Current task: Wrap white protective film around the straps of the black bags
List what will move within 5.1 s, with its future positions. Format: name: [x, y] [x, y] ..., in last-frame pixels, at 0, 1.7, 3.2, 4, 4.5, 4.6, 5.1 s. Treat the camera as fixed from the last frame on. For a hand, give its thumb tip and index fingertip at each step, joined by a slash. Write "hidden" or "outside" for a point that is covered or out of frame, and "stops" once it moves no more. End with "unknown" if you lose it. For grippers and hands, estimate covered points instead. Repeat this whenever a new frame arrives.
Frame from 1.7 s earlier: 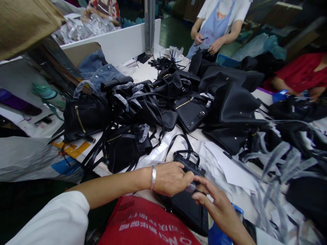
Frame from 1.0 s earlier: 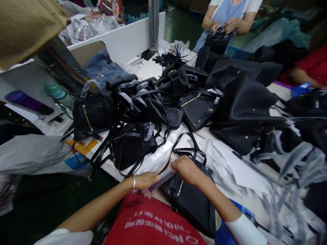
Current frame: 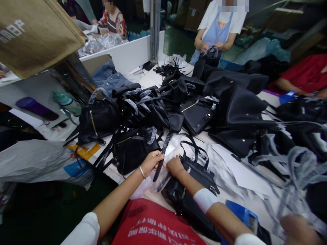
black bag with gold zipper and straps: [192, 191] [196, 195] [196, 195] [189, 189] [183, 192] [183, 194] [183, 195]
translucent film sleeve: hidden [143, 190] [151, 202] [149, 183] [150, 179] [151, 178] [153, 179]
left hand: [165, 155]/[163, 160] [139, 189]/[137, 189] [151, 205]/[152, 206] [152, 178]/[152, 179] [151, 174]/[153, 175] [152, 175]/[154, 175] [155, 179]/[155, 173]
right hand: [170, 166]/[170, 167] [251, 232]/[249, 241] [159, 204]/[158, 206] [167, 163]/[170, 162] [185, 151]/[187, 153] [184, 152]/[187, 153] [184, 149]/[185, 151]

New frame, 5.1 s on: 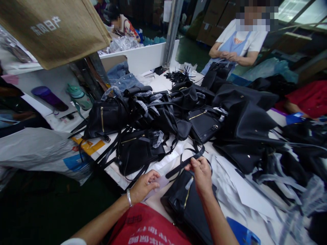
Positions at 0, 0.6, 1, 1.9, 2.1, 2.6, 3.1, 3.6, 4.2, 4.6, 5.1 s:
black bag with gold zipper and straps: [188, 206] [189, 205] [190, 206] [203, 211] [203, 211] [195, 203] [194, 201] [203, 206] [202, 206] [208, 204] [217, 211]
translucent film sleeve: [157, 185] [158, 186] [160, 186] [164, 189] [163, 192] [159, 188] [160, 182] [163, 186] [162, 187] [165, 191] [164, 192]
left hand: [159, 185]/[160, 179] [162, 187]/[161, 180] [163, 189]/[162, 181] [165, 186]/[163, 189] [165, 190]/[163, 186] [162, 183]/[160, 188] [161, 178]/[163, 181] [166, 180]/[167, 182] [165, 180]/[166, 183] [167, 182]/[167, 182] [167, 186]/[163, 184]
right hand: [193, 159]/[194, 160] [193, 160]/[193, 160] [195, 161]/[195, 162] [172, 184]/[169, 186] [171, 184]/[171, 189] [177, 169]/[177, 173] [179, 162]/[178, 164] [196, 169]/[190, 168] [193, 172]/[188, 171] [182, 176]/[180, 178] [183, 174]/[183, 179]

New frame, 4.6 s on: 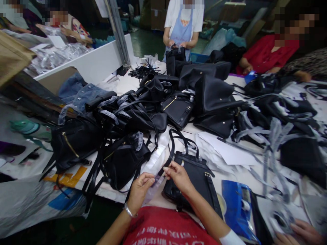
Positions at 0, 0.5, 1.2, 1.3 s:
black bag with gold zipper and straps: [192, 182] [202, 184] [192, 180] [194, 183]
left hand: [154, 180]/[155, 180] [156, 183]/[153, 183] [156, 177]/[154, 176] [160, 177]/[158, 178]
right hand: [164, 168]/[165, 170] [165, 166]/[168, 170] [155, 172]/[161, 175] [162, 169]/[166, 173]

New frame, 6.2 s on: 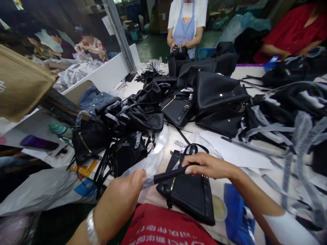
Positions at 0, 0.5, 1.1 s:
black bag with gold zipper and straps: [188, 189] [187, 203] [183, 202]
translucent film sleeve: [147, 181] [149, 188] [151, 195]
right hand: [187, 173]/[185, 175] [195, 204]/[191, 204] [200, 203]/[200, 202]

